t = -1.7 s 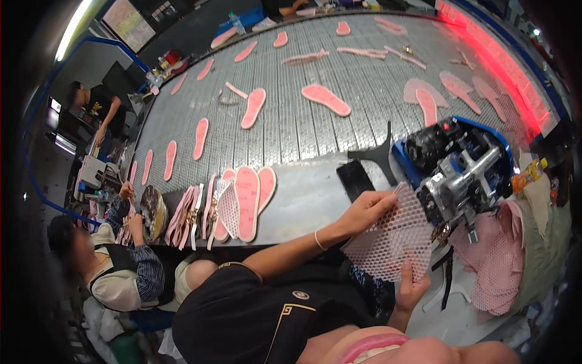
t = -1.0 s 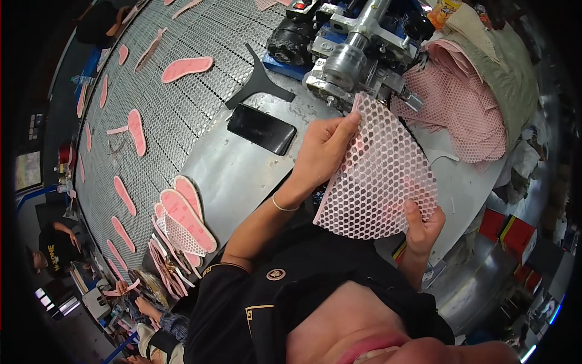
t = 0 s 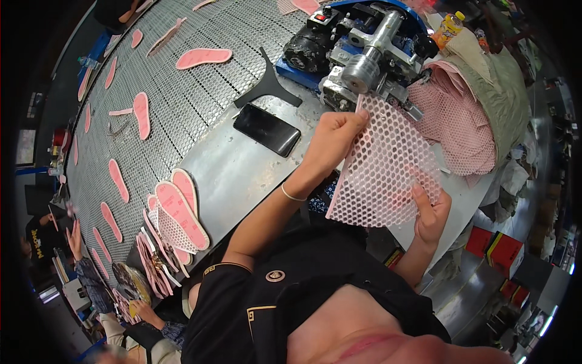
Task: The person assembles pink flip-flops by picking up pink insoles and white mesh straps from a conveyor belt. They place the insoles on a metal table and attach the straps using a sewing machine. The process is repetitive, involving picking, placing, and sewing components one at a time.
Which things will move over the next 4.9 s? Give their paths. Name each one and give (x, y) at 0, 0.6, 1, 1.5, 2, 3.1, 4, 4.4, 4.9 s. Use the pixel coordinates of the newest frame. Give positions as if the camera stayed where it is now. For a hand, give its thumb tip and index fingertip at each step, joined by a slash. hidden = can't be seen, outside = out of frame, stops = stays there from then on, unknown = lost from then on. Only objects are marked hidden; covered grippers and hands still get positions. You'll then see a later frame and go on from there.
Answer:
pink mesh shoe upper: (384, 168) (326, 128) (331, 130) (238, 128) (141, 139) (109, 110) (178, 58) stops
pink insole: (203, 57) (203, 57) (203, 57) (203, 57) (203, 57) (196, 38) (183, 69) (204, 62) (204, 62)
left hand: (362, 114)/(364, 139) (291, 124)/(296, 140) (329, 159)/(335, 189) (252, 155)/(258, 165) (158, 152)/(154, 146) (134, 113)/(123, 106) (222, 115)/(201, 105) stops
right hand: (418, 188)/(413, 175) (364, 128)/(358, 130) (383, 130)/(384, 130) (259, 162)/(234, 142) (166, 163)/(150, 147) (204, 53)/(229, 31) (195, 91)/(197, 65) (358, 165)/(356, 156) (415, 149)/(429, 144)

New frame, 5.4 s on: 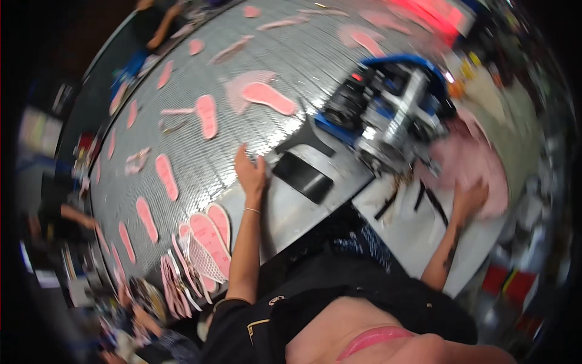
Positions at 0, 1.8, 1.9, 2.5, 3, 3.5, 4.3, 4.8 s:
pink mesh shoe upper: hidden (333, 228) (331, 228) (306, 196) (335, 167) (400, 226) (349, 187) (343, 176)
left hand: (260, 156)/(245, 145) (317, 219)/(322, 202) (311, 218)/(315, 202) (277, 185)/(278, 167) (301, 175)/(293, 134) (390, 209)/(399, 190) (329, 197)/(333, 186) (355, 238)/(340, 197)
right hand: (461, 180)/(481, 176) (367, 230)/(363, 220) (363, 229)/(358, 221) (493, 195)/(491, 186) (447, 230)/(462, 197) (421, 244)/(417, 237) (385, 192)/(379, 190) (402, 192)/(401, 186)

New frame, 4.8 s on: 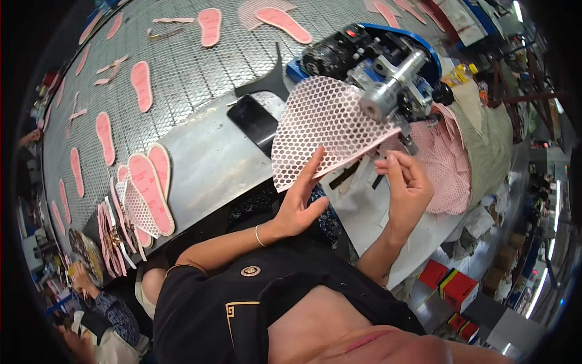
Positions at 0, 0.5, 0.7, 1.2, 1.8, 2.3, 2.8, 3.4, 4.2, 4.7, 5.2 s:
pink mesh shoe upper: (326, 127) (194, 137) (176, 125) (170, 110) (144, 167) (141, 172) (119, 110) (217, 29) (231, 33) stops
pink insole: (210, 26) (210, 26) (210, 26) (210, 26) (210, 26) (228, 11) (245, 8) outside (231, 43) stops
pink mesh shoe upper: hidden hidden hidden hidden hidden hidden hidden hidden (430, 175) (443, 191) (336, 191)
left hand: (325, 199)/(316, 150) (219, 164)/(208, 137) (204, 166)/(195, 142) (196, 162)/(150, 143) (142, 183)/(144, 167) (133, 191)/(134, 175) (110, 132)/(112, 111) (222, 72)/(206, 49) (212, 130)/(193, 112) (241, 148)/(234, 121) (323, 172)/(338, 168)
right hand: (388, 160)/(387, 154) (232, 174)/(207, 142) (210, 161)/(193, 127) (195, 116)/(188, 103) (212, 74)/(213, 58) (213, 27)/(237, 7) (241, 17)/(261, 7) (230, 35)/(244, 16) (406, 173)/(423, 164) (447, 201)/(455, 194) (369, 216)/(375, 191)

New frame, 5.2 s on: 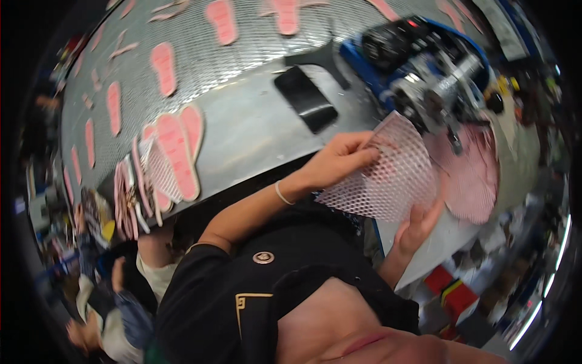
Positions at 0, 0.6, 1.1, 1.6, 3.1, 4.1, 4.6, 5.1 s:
pink mesh shoe upper: (387, 175) (412, 170) (370, 130) (351, 106) (254, 5) stops
pink insole: (221, 20) (221, 20) (221, 20) (221, 20) (227, 15) (270, 20) stops
pink mesh shoe upper: hidden hidden hidden hidden hidden (478, 169) (388, 188) (392, 192)
left hand: (378, 153)/(390, 151) (401, 124)/(410, 143) (359, 141)/(366, 150) (355, 123)/(363, 154) (242, 40)/(210, 32) (350, 176)/(365, 164) (395, 181)/(397, 179) (400, 160)/(395, 184)
right hand: (414, 205)/(421, 181) (435, 199)/(435, 186) (423, 142)/(420, 136) (407, 151)/(408, 129) (259, 87)/(256, 60) (465, 182)/(467, 178) (425, 213)/(443, 194) (417, 223)/(422, 205)

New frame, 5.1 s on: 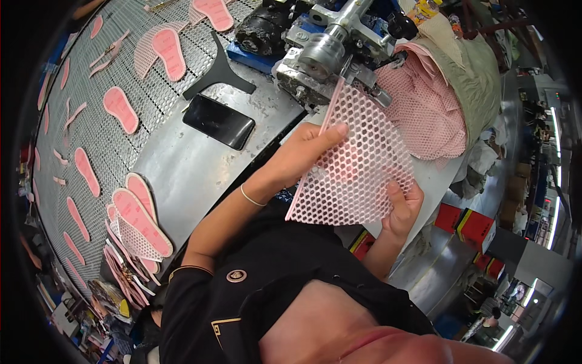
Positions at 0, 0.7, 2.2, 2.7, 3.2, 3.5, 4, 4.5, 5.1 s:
pink mesh shoe upper: (355, 162) (281, 132) (136, 63) (127, 81) stops
pink insole: (120, 109) (120, 109) (121, 111) (94, 129) (130, 103) stops
pink mesh shoe upper: hidden hidden hidden hidden hidden hidden (424, 124) (306, 181) (319, 174)
left hand: (344, 129)/(350, 154) (273, 158)/(286, 168) (139, 122)/(110, 124) (123, 136)/(94, 150) (180, 133)/(152, 115) (221, 160)/(203, 131) (263, 169)/(272, 158) (289, 171)/(301, 164) (305, 134)/(318, 156)
right hand: (391, 183)/(391, 163) (334, 123)/(332, 117) (141, 73)/(143, 53) (170, 187)/(156, 165) (379, 137)/(397, 120) (401, 121)/(423, 116) (417, 136)/(424, 130) (325, 210)/(341, 160) (362, 199)/(367, 164)

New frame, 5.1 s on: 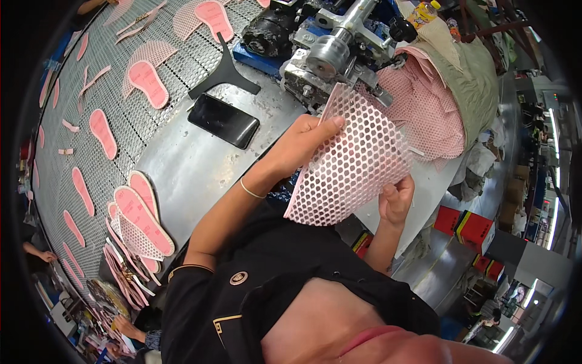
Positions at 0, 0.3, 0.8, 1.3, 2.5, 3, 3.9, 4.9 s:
pink mesh shoe upper: (350, 159) (349, 153) (278, 123) (258, 114) (174, 119) (79, 98) (106, 115) (106, 115)
pink insole: (103, 134) (103, 134) (103, 134) (103, 134) (104, 122) (80, 177) (122, 127) (122, 127)
left hand: (338, 121)/(347, 143) (331, 107)/(345, 132) (272, 141)/(277, 138) (278, 124)/(297, 150) (121, 121)/(104, 128) (104, 179)/(84, 199) (174, 131)/(145, 119) (326, 184)/(337, 171)
right hand: (387, 187)/(388, 155) (388, 181)/(386, 156) (337, 118)/(335, 114) (318, 141)/(314, 119) (213, 117)/(200, 98) (97, 84)/(95, 82) (391, 139)/(402, 128) (447, 148)/(454, 143)

